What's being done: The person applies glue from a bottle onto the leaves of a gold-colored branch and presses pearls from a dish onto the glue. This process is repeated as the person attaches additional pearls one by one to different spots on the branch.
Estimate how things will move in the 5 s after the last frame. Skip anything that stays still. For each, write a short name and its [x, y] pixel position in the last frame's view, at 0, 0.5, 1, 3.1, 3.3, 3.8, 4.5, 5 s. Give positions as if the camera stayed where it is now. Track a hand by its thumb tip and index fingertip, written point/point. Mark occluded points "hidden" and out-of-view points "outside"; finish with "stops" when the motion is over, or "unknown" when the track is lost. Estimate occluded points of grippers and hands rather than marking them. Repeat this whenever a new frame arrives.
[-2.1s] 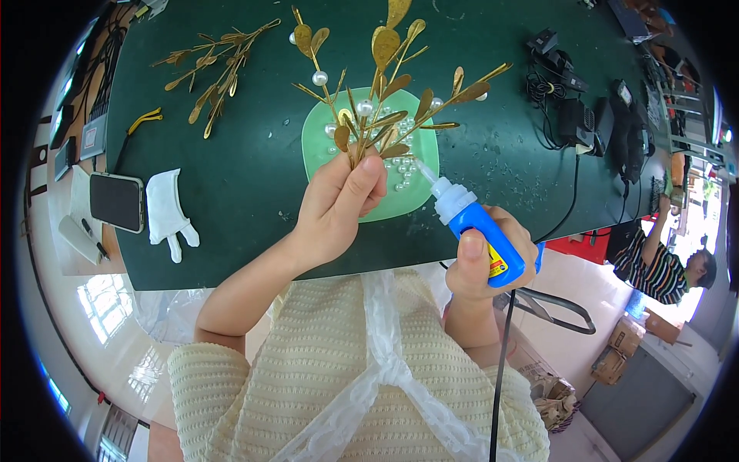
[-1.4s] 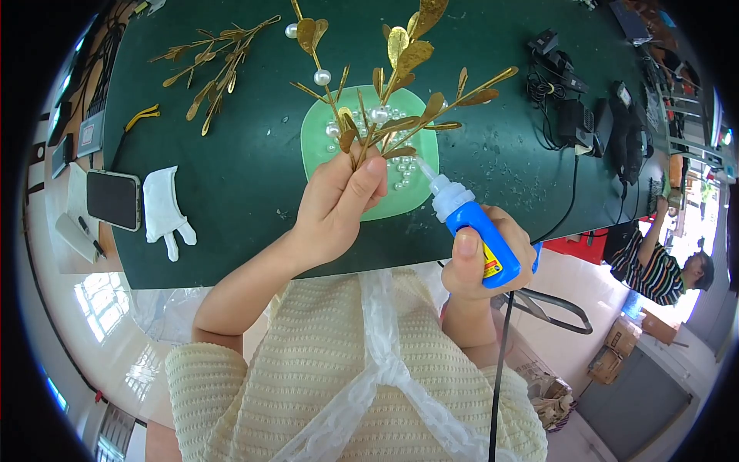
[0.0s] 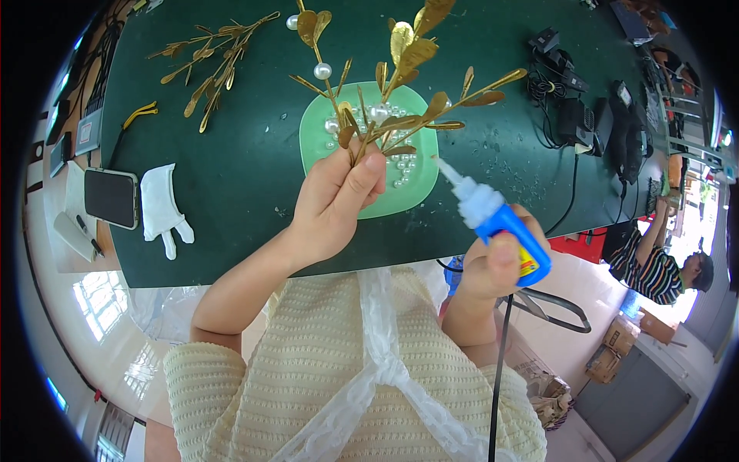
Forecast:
gold leafy branch: [385, 99] [369, 84] hidden hidden [355, 82] [371, 89] stops
blue glue bottle: [501, 231] [535, 193] [481, 182] [472, 114] stops
white pearl: hidden hidden hidden [384, 164] [409, 154] [437, 152] [422, 150] [421, 148]
left hand: [376, 160]/[373, 188] [361, 144]/[359, 186] unknown
right hand: [497, 233]/[493, 229] [536, 212]/[510, 188] [494, 181]/[488, 153] [395, 175]/[398, 164] [416, 166]/[422, 153] [431, 164]/[439, 146] [431, 157]/[422, 146] [426, 159]/[422, 144]

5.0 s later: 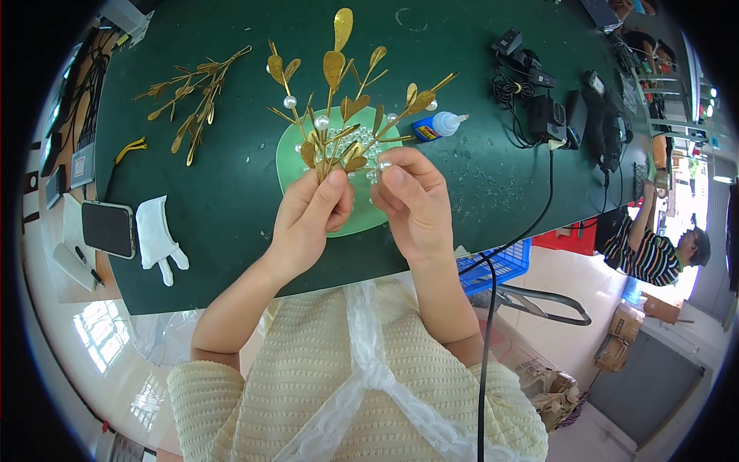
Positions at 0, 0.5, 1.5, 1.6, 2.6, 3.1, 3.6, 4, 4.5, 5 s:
gold leafy branch: [334, 114] [335, 115] [335, 115] [334, 116] [332, 113] [327, 112] [317, 114] [321, 124] [335, 133] [348, 127]
white pearl: [385, 165] [381, 167] [369, 175] [368, 176] [349, 173] [322, 173] [303, 175] [287, 189] [295, 196] [308, 167]
right hand: [390, 175]/[386, 161] [385, 178]/[381, 163] [368, 188]/[377, 167] [367, 188]/[377, 167] [405, 205]/[412, 188] [628, 428]/[632, 442] [584, 424]/[569, 432] [479, 165]/[506, 144] [423, 183]/[430, 163] [401, 168]/[412, 151]

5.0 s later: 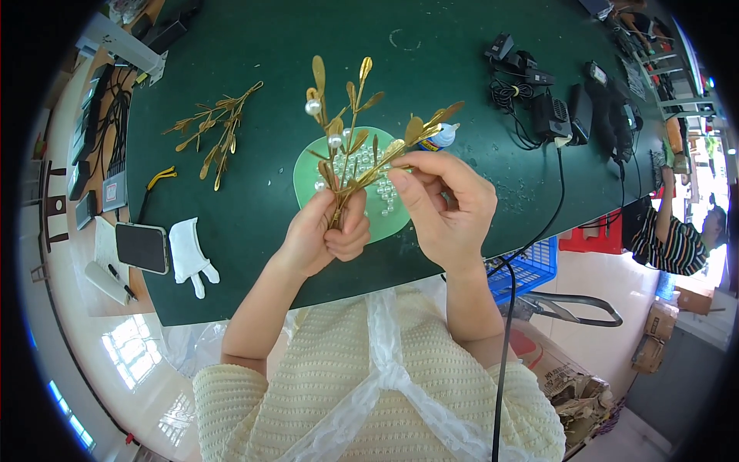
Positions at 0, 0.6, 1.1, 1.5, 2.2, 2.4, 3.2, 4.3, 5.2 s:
gold leafy branch: [352, 148] [356, 139] [340, 132] [326, 114] [317, 120] [322, 122] [344, 129] [357, 130] [365, 134]
blue glue bottle: [438, 137] [438, 137] [438, 137] [438, 137] [440, 138] [452, 136] [458, 200] [427, 224] [427, 232]
white pearl: [320, 186] [323, 180] [314, 177] [300, 155] [294, 165] [300, 168] [322, 179] [338, 183] [346, 187]
left hand: [331, 177]/[340, 227] [341, 191]/[347, 223] [331, 187]/[344, 214] [311, 167]/[323, 200] [315, 174]/[325, 207] unknown
right hand: [398, 179]/[406, 163] [375, 181]/[378, 170] [360, 174]/[368, 176] [346, 161]/[352, 165] [434, 153]/[456, 129] [440, 148]/[451, 136] [477, 216]/[466, 217] [423, 236]/[447, 242] [421, 245]/[443, 244]

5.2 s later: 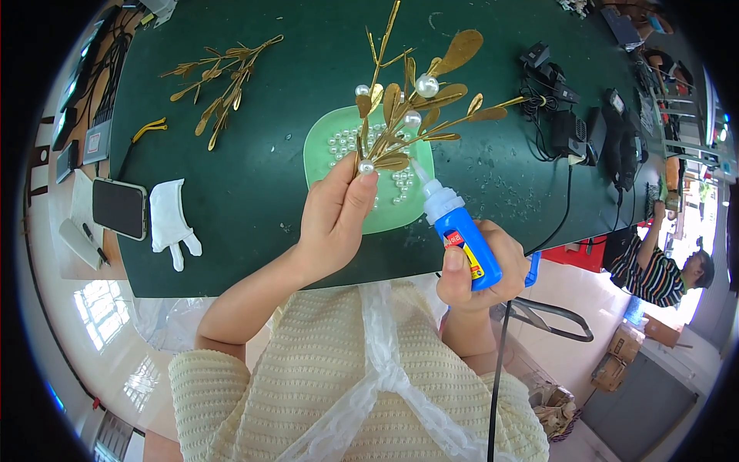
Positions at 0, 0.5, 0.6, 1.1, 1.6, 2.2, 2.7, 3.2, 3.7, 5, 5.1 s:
gold leafy branch: [398, 113] [396, 112] [396, 113] [396, 112] [383, 102] hidden hidden [412, 122] [417, 123] [391, 105] [388, 104]
blue glue bottle: [458, 234] [456, 237] [454, 233] [449, 239] [504, 234] [509, 206] [508, 207] [507, 213] [504, 213] [530, 210] [518, 199]
white pearl: [366, 167] [362, 168] [364, 169] [361, 169] [346, 147] hidden hidden [373, 150] [378, 154] [353, 134] [351, 133]
left hand: [368, 175]/[376, 182] [366, 176]/[374, 186] [365, 175]/[373, 187] [366, 172]/[363, 198] [359, 164]/[365, 191] unknown
right hand: [446, 246]/[466, 247] [442, 250]/[467, 258] [441, 245]/[467, 254] [435, 248]/[464, 260] [513, 252]/[499, 224] [517, 224]/[501, 214] [534, 203]/[507, 212] [508, 215]/[505, 208] [510, 212]/[498, 215] [539, 228]/[500, 200] [534, 211]/[495, 188]

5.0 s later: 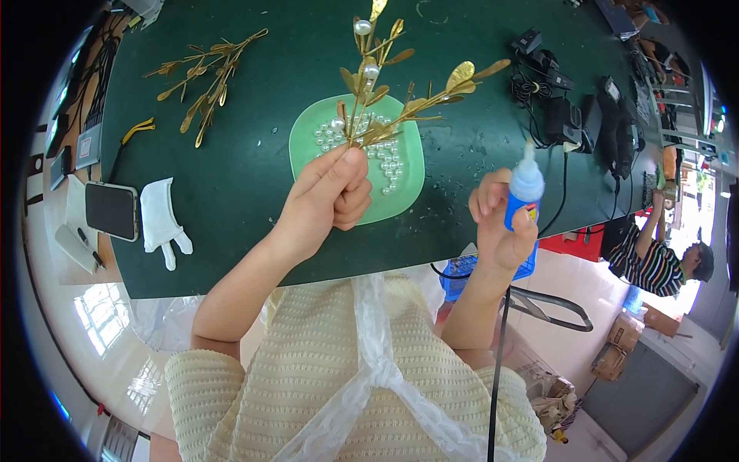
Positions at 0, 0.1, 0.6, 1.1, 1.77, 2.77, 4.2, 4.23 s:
gold leafy branch: [375, 92] [373, 91] [360, 83] hidden hidden [395, 107] hidden hidden
blue glue bottle: [524, 196] [511, 185] [494, 165] [461, 135] stops
white pearl: [337, 124] [335, 122] [321, 116] hidden hidden [354, 160] hidden hidden
white pearl: hidden hidden hidden hidden [363, 191] [437, 164] [421, 163] [421, 163]
right hand: [534, 215]/[493, 188] [528, 198]/[488, 175] [491, 168]/[485, 162] [463, 152]/[490, 137] [375, 200]/[374, 190] [434, 174]/[438, 156] [418, 182]/[429, 152] [418, 182]/[428, 152]

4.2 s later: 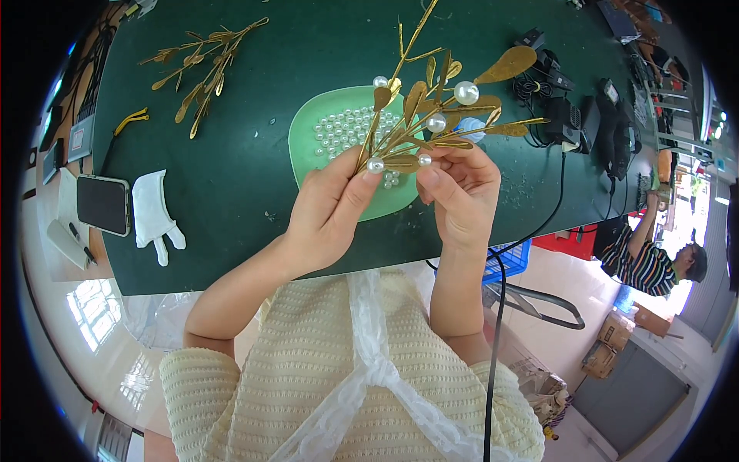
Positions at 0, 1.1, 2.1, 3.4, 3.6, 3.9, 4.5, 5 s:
gold leafy branch: hidden [385, 107] [375, 96] [391, 107] [408, 116] [412, 118] [417, 122] [421, 123]
blue glue bottle: [464, 132] [464, 132] [464, 132] [557, 208] [556, 202] [557, 210] [554, 212] [551, 214]
white pearl: hidden [332, 166] [322, 144] [340, 136] [351, 145] [357, 147] [362, 151] [365, 152]
white pearl: [425, 159] [398, 164] [383, 150] [395, 163] [403, 175] [406, 177] [410, 177] [412, 176]
right hand: [421, 179]/[432, 149] [400, 184]/[413, 160] [521, 186]/[548, 174] [579, 216]/[549, 199] [580, 207]/[555, 191] [574, 217]/[547, 211] [565, 218]/[540, 214] [562, 217]/[538, 216]

